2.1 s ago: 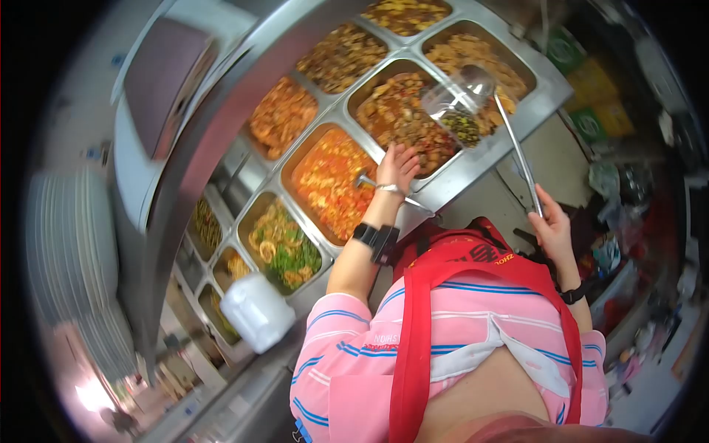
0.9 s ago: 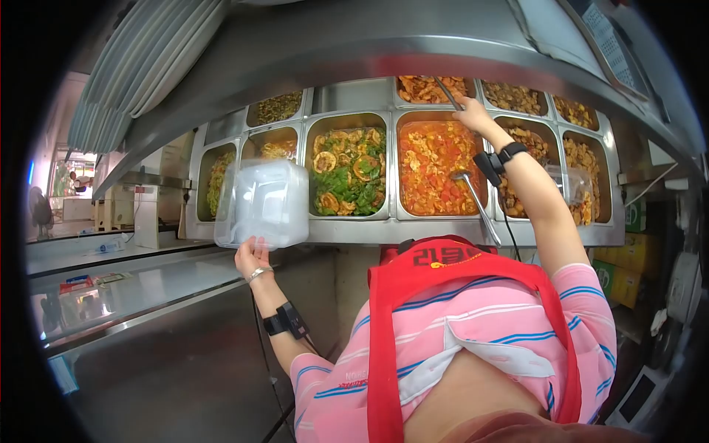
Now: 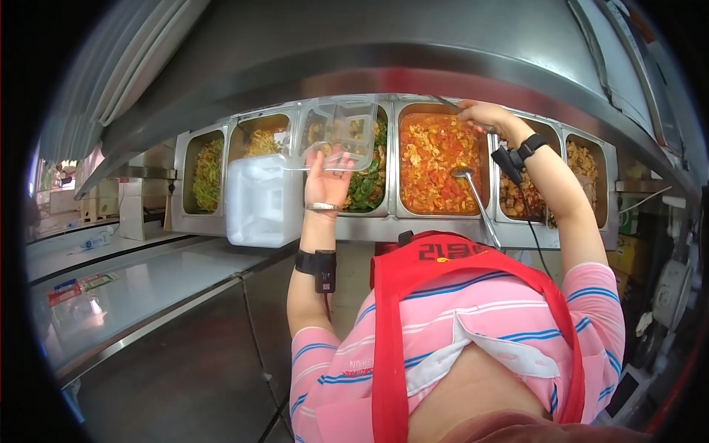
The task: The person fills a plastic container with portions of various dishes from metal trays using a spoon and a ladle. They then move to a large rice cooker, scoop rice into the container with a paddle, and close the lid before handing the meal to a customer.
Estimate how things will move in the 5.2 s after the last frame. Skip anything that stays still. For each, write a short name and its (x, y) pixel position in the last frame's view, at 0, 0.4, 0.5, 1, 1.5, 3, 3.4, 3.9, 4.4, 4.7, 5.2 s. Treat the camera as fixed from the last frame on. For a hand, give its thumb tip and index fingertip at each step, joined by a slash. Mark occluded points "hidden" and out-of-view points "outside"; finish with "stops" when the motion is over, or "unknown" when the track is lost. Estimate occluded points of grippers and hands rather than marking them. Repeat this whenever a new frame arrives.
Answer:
clear plastic compartment container: (330, 135) (343, 128) (347, 125) (378, 109) (386, 110) (355, 119) (356, 118) (358, 117) (384, 111) (383, 110) (357, 117)
long-handled metal serving spoon: (445, 102) (454, 102) (459, 101) (518, 113) (485, 117) (458, 115) (462, 116) (480, 116) (470, 121) (467, 124) (447, 105)
left hand: (317, 154)/(316, 149) (349, 136)/(335, 131) (355, 132)/(337, 129) (386, 107)/(358, 108) (388, 106)/(370, 101) (365, 121)/(346, 113) (364, 122)/(345, 113) (366, 120)/(345, 112) (383, 112)/(373, 106) (377, 115)/(374, 110) (352, 123)/(346, 113)
right hand: (463, 119)/(462, 118) (473, 104)/(478, 106) (480, 101)/(484, 104) (520, 101)/(515, 105) (495, 140)/(489, 112) (454, 117)/(453, 113) (451, 110)/(456, 110) (471, 101)/(477, 106) (506, 167)/(497, 143) (499, 172)/(493, 139) (448, 110)/(445, 104)

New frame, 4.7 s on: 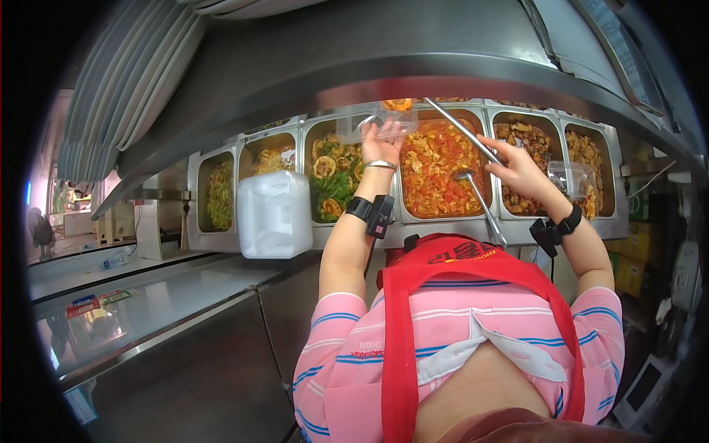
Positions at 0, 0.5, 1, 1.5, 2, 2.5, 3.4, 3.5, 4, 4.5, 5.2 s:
clear plastic compartment container: (378, 120) (353, 129) (353, 132) (352, 132) (350, 131) (370, 121) (326, 129) (320, 132) (302, 147) (241, 207) (199, 224)
long-handled metal serving spoon: (454, 123) (440, 109) (438, 116) (438, 120) (473, 111) (459, 121) (485, 97) (484, 93) (486, 97) (435, 109) (294, 113)
left hand: (372, 126)/(370, 121) (349, 135)/(343, 126) (351, 134)/(345, 126) (350, 137)/(343, 129) (349, 138)/(342, 130) (356, 130)/(363, 123) (300, 168)/(318, 150) (293, 172)/(313, 152) (273, 192)/(292, 169) (227, 258)/(239, 235) (200, 259)/(204, 243)
right hand: (491, 166)/(481, 135) (441, 113)/(438, 108) (428, 110)/(433, 111) (431, 120)/(431, 119) (478, 115)/(467, 107) (504, 176)/(492, 144) (493, 121)/(491, 102) (492, 120)/(492, 100) (499, 129)/(496, 113) (472, 151)/(468, 130) (326, 135)/(326, 118)

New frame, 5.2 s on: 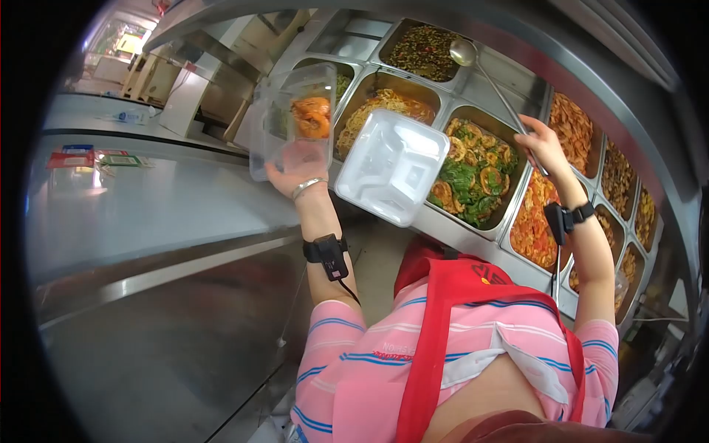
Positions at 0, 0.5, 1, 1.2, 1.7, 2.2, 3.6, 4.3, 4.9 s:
clear plastic compartment container: (294, 120) (275, 131) (289, 124) (289, 122) (292, 124) (296, 125) (318, 113) (334, 106) (314, 121)
long-handled metal serving spoon: (496, 91) (408, 94) (424, 122) (439, 120) (426, 101) (427, 124) (443, 65) (437, 72) (421, 112)
left hand: (268, 162)/(287, 146) (257, 174)/(270, 157) (265, 162)/(281, 147) (266, 161)/(282, 145) (266, 161)/(283, 146) (268, 163)/(286, 148) (282, 144)/(306, 134) (294, 145)/(321, 129) (280, 159)/(300, 138)
right hand: (519, 137)/(518, 119) (460, 112)/(441, 99) (455, 126)/(447, 129) (477, 123)/(467, 126) (462, 121)/(455, 114) (446, 127)/(436, 128) (527, 106)/(494, 93) (498, 147)/(486, 111) (467, 122)/(438, 113)

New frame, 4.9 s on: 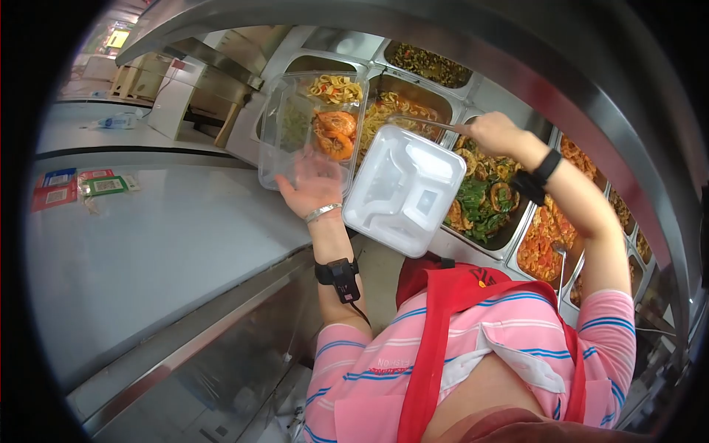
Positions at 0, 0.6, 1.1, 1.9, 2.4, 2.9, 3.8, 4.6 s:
clear plastic compartment container: (314, 133) (313, 131) (313, 135) (311, 140) (312, 139) (319, 134) (337, 135) (323, 122)
long-handled metal serving spoon: (434, 124) (454, 136) (469, 129) (451, 140) (467, 124) (483, 101) (432, 137) (455, 108)
left hand: (277, 177)/(298, 152) (275, 178)/(298, 155) (274, 180)/(297, 156) (274, 185)/(295, 161) (274, 184)/(297, 162) (281, 177)/(304, 156) (295, 182)/(322, 153) (283, 172)/(306, 144)
right hand: (484, 139)/(452, 126) (484, 147)/(473, 144) (506, 148)/(491, 141) (477, 158)/(467, 152) (504, 152)/(491, 142) (552, 156)/(521, 135) (512, 223)/(498, 190) (530, 198)/(519, 163)

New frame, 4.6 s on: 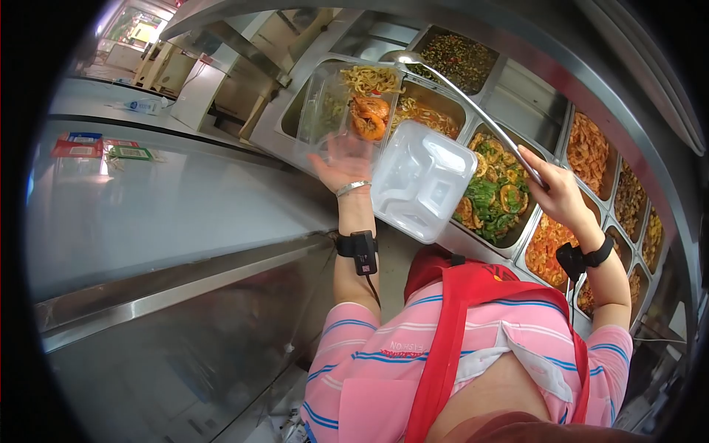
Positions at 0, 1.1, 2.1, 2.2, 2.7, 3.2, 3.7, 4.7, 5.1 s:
clear plastic compartment container: (349, 114) (367, 108) (276, 120) (277, 119) (279, 120) (281, 123) (297, 103) (284, 118) (280, 124)
long-handled metal serving spoon: (468, 101) (472, 118) (369, 79) (356, 77) (374, 92) (380, 69) (347, 101) (374, 87) (379, 88)
left hand: (308, 156)/(331, 134) (322, 147)/(350, 125) (256, 173)/(271, 142) (257, 171)/(274, 141) (260, 163)/(274, 140) (267, 158)/(277, 140) (273, 136)/(288, 113) unknown
right hand: (535, 183)/(523, 148) (526, 212)/(521, 174) (400, 92)/(389, 84) (390, 88)/(378, 81) (394, 93)/(387, 94) (420, 67)/(409, 69) (434, 115)/(406, 96) (397, 93)/(391, 90) (402, 87)/(397, 87)

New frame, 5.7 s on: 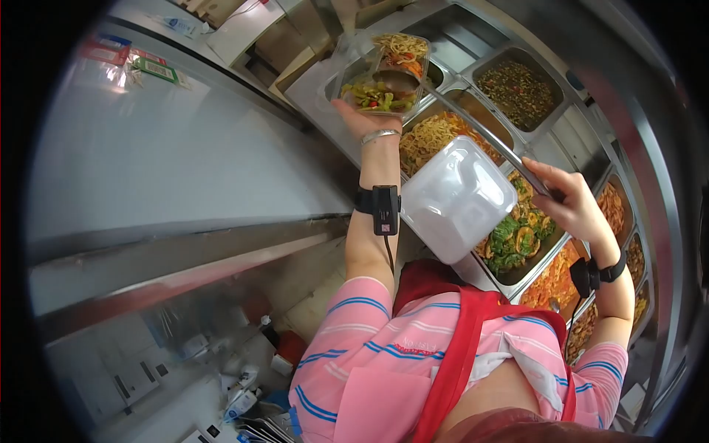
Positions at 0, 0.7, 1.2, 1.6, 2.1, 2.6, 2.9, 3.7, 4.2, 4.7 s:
clear plastic compartment container: (379, 75) (498, 118) (576, 342) (538, 418) (546, 387) (543, 259) (479, 131) (342, 97) stops
long-handled metal serving spoon: (465, 117) (547, 269) (526, 306) (526, 306) (526, 306) (526, 306) (532, 263) (450, 94) (453, 101) (449, 100)
left hand: (333, 102)/(361, 80) (434, 116)/(468, 113) (581, 296)/(583, 321) (567, 393)/(554, 403) (557, 342)/(559, 360) (488, 210)/(537, 228) (391, 136)/(442, 117) (291, 153)/(315, 116) (297, 144)/(316, 117) (296, 146)/(315, 119)
right hand: (542, 200)/(528, 161) (532, 312)/(540, 295) (558, 371)/(553, 361) (552, 439)/(556, 422) (576, 402)/(579, 386) (542, 282)/(545, 273) (510, 307)/(525, 290) (470, 112)/(467, 113) (476, 104)/(474, 108) (468, 104)/(472, 108)

